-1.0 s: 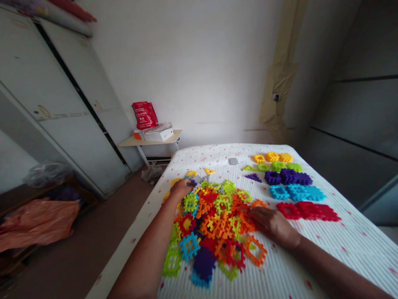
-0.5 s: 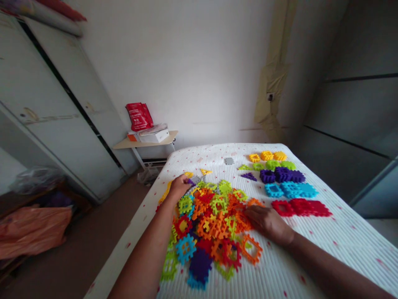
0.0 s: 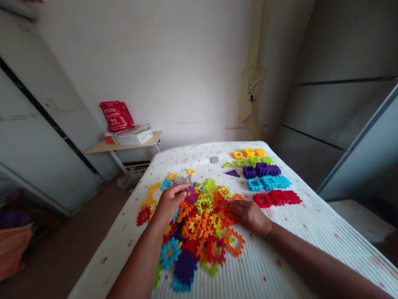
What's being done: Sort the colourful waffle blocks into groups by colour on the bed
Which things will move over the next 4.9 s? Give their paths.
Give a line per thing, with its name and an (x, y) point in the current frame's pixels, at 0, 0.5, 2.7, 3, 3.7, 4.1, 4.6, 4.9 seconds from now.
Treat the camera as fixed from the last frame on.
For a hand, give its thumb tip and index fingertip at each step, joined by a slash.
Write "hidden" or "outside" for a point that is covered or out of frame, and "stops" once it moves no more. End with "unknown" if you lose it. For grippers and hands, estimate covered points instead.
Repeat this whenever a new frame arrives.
purple triangle waffle block: (191, 194) hidden hidden (230, 175) stops
left hand: (188, 194)/(190, 186) (213, 217)/(209, 201) (177, 197)/(176, 194) (170, 195)/(169, 193) (136, 201)/(138, 198) (133, 214)/(135, 209) (144, 211)/(146, 206) (147, 210)/(147, 206)
right hand: (232, 212)/(227, 210) (220, 222)/(213, 215) unknown

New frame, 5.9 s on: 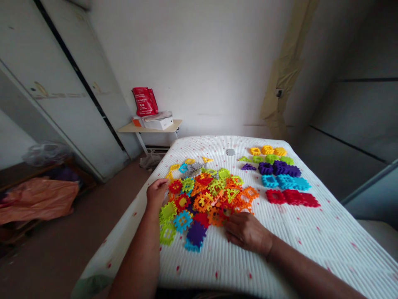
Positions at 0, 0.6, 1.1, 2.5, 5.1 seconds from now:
solid purple square waffle block: (196, 233) (196, 233) (196, 232) (211, 182) hidden
light blue square waffle block: (182, 221) (182, 221) (183, 217) (205, 185) (203, 180)
left hand: (167, 183)/(167, 180) (199, 234)/(191, 226) (197, 242)/(192, 227) (207, 188)/(206, 171) (198, 186)/(199, 175)
right hand: (227, 232)/(229, 233) (228, 228)/(231, 229) (227, 229)/(230, 229) (232, 215)/(229, 213) unknown

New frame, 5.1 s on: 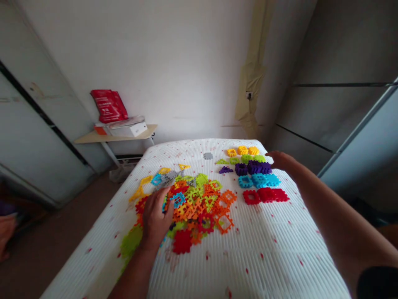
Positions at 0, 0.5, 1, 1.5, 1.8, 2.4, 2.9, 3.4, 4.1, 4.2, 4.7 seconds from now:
purple triangle waffle block: hidden hidden hidden (196, 213) (195, 214) (192, 200) (186, 204) (178, 208) (178, 220) (178, 220) (222, 163)
left hand: (171, 200)/(171, 188) (157, 215)/(165, 216) (156, 215)/(168, 203) (156, 216)/(166, 217) (157, 217)/(166, 217) (159, 214)/(168, 213) (180, 212)/(182, 212) (169, 208)/(173, 202) (177, 212)/(170, 201) (177, 213)/(170, 201) (167, 208)/(161, 197)

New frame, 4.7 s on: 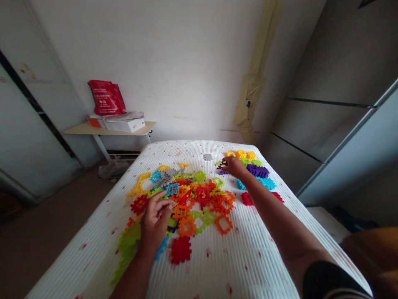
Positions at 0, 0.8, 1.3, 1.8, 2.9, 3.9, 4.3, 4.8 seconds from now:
purple square frame waffle block: (171, 226) (171, 226) (171, 226) (167, 227) (179, 209) (194, 206) (238, 170) (238, 171)
left hand: (171, 205)/(164, 194) (169, 205)/(165, 195) (162, 207)/(164, 201) (171, 232)/(173, 227) (170, 212)/(171, 208) (175, 212)/(169, 197) stops
right hand: (223, 169)/(222, 163) (223, 171)/(223, 167) (224, 171)/(222, 166) (215, 195)/(211, 190) (210, 209)/(206, 208) (196, 212)/(191, 199) (241, 171)/(237, 164) unknown

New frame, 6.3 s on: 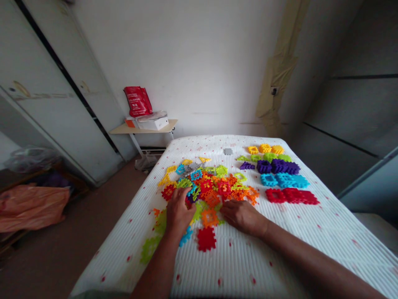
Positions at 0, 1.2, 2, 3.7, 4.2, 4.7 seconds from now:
purple square waffle block with cutout: (189, 201) (200, 198) (211, 202) (262, 164) stops
left hand: (190, 203)/(191, 188) (199, 204)/(199, 188) (201, 203)/(202, 193) (196, 200)/(196, 196) (196, 199)/(196, 196) (195, 203)/(196, 198)
right hand: (224, 215)/(227, 220) (222, 206)/(217, 204) (216, 199)/(210, 197) (267, 165)/(260, 158) (265, 166)/(259, 160) (263, 163)/(256, 155)

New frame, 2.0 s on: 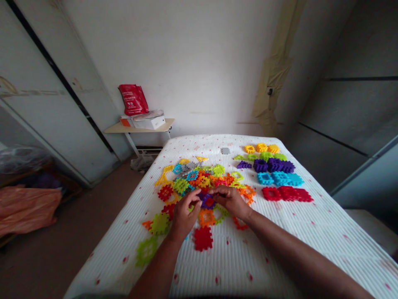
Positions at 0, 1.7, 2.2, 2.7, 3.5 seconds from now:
purple square waffle block with cutout: (208, 201) (259, 163) (259, 163) (258, 164) (265, 164)
left hand: (198, 202)/(199, 192) (194, 199)/(194, 195) (194, 199)/(194, 195) (193, 203)/(193, 197) (201, 203)/(200, 192)
right hand: (214, 198)/(207, 196) (264, 164)/(257, 157) (262, 165)/(256, 159) (259, 162)/(253, 154) (219, 209)/(209, 193)

